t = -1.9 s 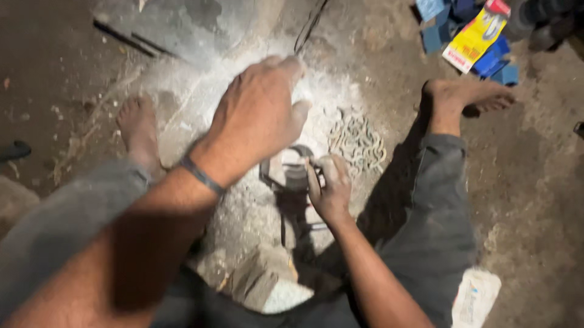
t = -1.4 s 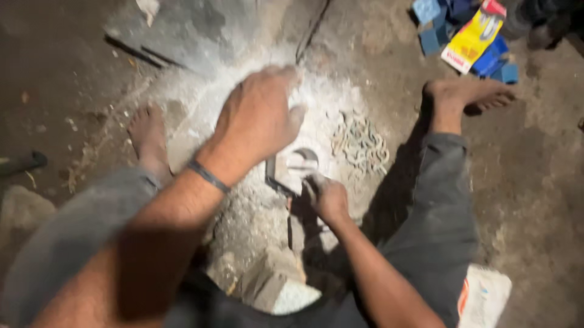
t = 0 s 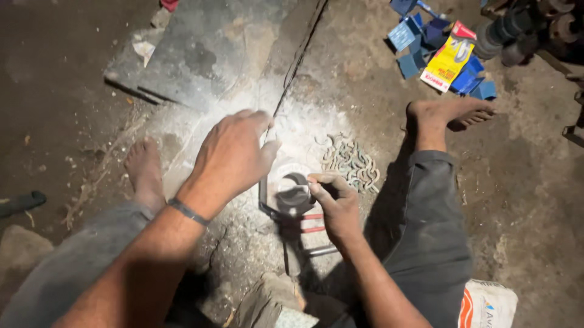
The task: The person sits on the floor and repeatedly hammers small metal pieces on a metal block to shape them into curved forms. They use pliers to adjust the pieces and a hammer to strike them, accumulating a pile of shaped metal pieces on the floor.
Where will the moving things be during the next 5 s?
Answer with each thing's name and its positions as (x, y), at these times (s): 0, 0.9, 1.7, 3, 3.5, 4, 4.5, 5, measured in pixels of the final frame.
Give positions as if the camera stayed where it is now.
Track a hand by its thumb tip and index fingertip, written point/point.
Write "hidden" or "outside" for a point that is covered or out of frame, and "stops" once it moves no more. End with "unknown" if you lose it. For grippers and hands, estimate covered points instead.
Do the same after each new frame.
small copper-colored metal piece: (311, 181) (317, 169) (307, 185) (303, 182) (297, 178) (259, 177) (263, 175) (268, 172)
metal-handled hammer: (306, 254) hidden hidden hidden hidden (306, 248) (311, 244) (311, 197)
left hand: (274, 144)/(267, 128) (274, 157)/(270, 140) (284, 173)/(281, 151) (298, 181)/(288, 178) (294, 176)/(291, 171) (260, 172)/(259, 169) (256, 174)/(259, 168) (268, 173)/(264, 172)
right hand: (312, 187)/(311, 181) (326, 177)/(315, 169) (314, 183)/(304, 178) (303, 190)/(297, 175) (304, 184)/(299, 178) (308, 249)/(307, 246) (301, 250)/(304, 242) (301, 202)/(304, 204)

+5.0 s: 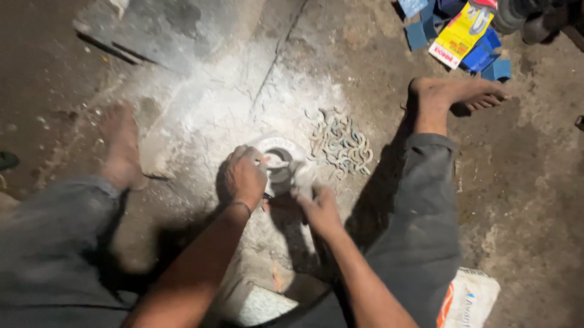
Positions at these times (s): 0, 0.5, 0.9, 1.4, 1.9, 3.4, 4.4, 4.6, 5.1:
small copper-colored metal piece: (266, 159) hidden hidden hidden hidden (258, 157) (259, 140) (260, 143) (277, 131)
metal-handled hammer: (308, 190) (291, 175) (296, 171) (294, 171) (302, 163) (288, 225) (254, 221) stops
large steel hex nut: (277, 164) (277, 164) (277, 164) (277, 164) (277, 164) (277, 164) (293, 172) stops
left hand: (266, 160)/(262, 159) (263, 168)/(262, 165) (260, 162)/(260, 164) (260, 167)/(260, 165) (260, 165)/(260, 164) (256, 157)/(255, 152) (253, 144)/(252, 138) (255, 142)/(255, 141) (274, 138)/(277, 137)
right hand: (297, 194)/(300, 196) (279, 170)/(280, 170) (283, 173)/(283, 172) (281, 166)/(286, 173) (288, 166)/(288, 181) (299, 231)/(300, 223) (272, 207)/(290, 196) (269, 206)/(290, 195) (300, 170)/(305, 162)

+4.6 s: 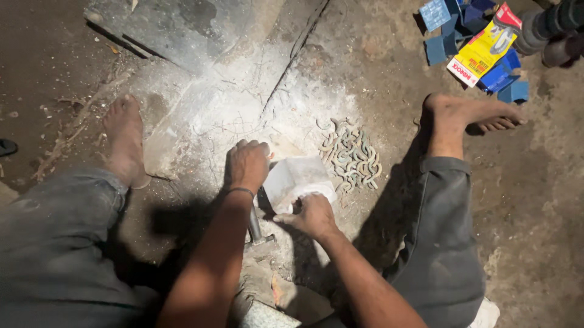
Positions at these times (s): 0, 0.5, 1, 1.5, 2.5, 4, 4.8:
small copper-colored metal piece: (271, 155) (293, 148) (371, 195) hidden hidden (328, 197) (315, 190)
large steel hex nut: (299, 184) (299, 186) (313, 191) stops
left hand: (267, 155)/(267, 152) (290, 156)/(291, 154) (341, 200)/(349, 178) (285, 100)/(283, 84) (289, 115)/(281, 96) (326, 193)/(330, 194) (323, 181)/(327, 180)
right hand: (276, 221)/(298, 211) (313, 190)/(318, 181) (364, 202)/(371, 197) (324, 204)/(330, 200) (319, 207)/(322, 201) (338, 199)/(321, 195) (314, 198)/(309, 202)

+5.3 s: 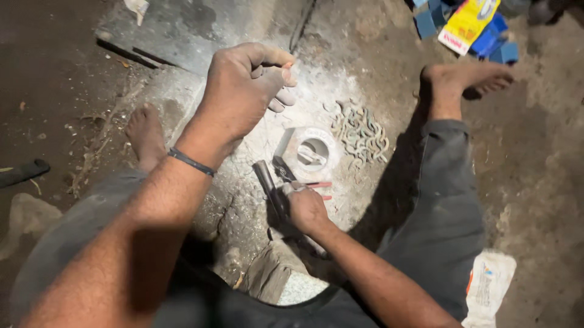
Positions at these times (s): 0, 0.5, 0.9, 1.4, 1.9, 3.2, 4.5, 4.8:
small copper-colored metal piece: (287, 66) (271, 59) (257, 53) (236, 45) (250, 55) (267, 97) (274, 90) (276, 93)
left hand: (285, 72)/(292, 62) (245, 39)/(253, 43) (235, 54)/(235, 46) (236, 51)/(242, 45) (251, 58)/(262, 52) (256, 96)/(265, 90) (270, 84)/(277, 76) (275, 91)/(278, 82)
right hand: (291, 202)/(288, 190) (261, 206)/(268, 200) (261, 193)/(266, 179) (251, 178)/(254, 173) (292, 113)/(292, 104) (293, 104)/(303, 101) (284, 107)/(285, 103) (286, 115)/(282, 109)

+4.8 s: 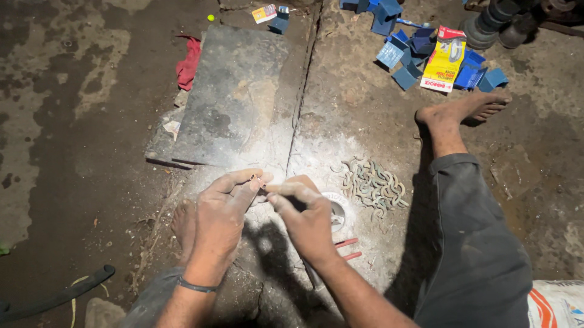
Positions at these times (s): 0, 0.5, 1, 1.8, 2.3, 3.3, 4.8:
left hand: (257, 182)/(260, 171) (249, 180)/(257, 172) (249, 186)/(258, 180) (259, 192)/(262, 182) (265, 189)/(265, 176) (270, 187)/(269, 177) (270, 185)/(268, 178)
right hand: (271, 197)/(268, 191) (281, 189)/(278, 180) (281, 192)/(281, 186) (282, 195)/(282, 189) (281, 187)/(286, 195) (284, 185)/(283, 199) (286, 186)/(284, 194)

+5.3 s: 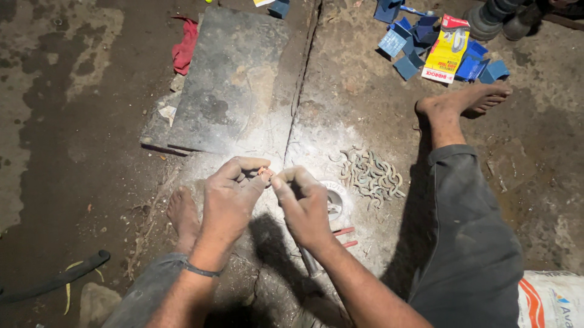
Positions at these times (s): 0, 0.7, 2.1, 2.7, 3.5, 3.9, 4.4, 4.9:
small copper-colored metal piece: (265, 172) (225, 142) (257, 166) (256, 168) (260, 170) stops
left hand: (267, 175)/(267, 163) (226, 146)/(235, 144) (253, 165)/(255, 164) (253, 164)/(255, 166) (255, 165)/(257, 168) (256, 166)/(257, 166) (259, 166)/(262, 162) (257, 168)/(261, 167)
right hand: (282, 177)/(277, 187) (262, 195)/(265, 215) (266, 181)/(282, 190) (276, 178)/(275, 169) (272, 180)/(274, 176) (269, 178)/(275, 175) (269, 171)/(280, 180) (270, 177)/(276, 178)

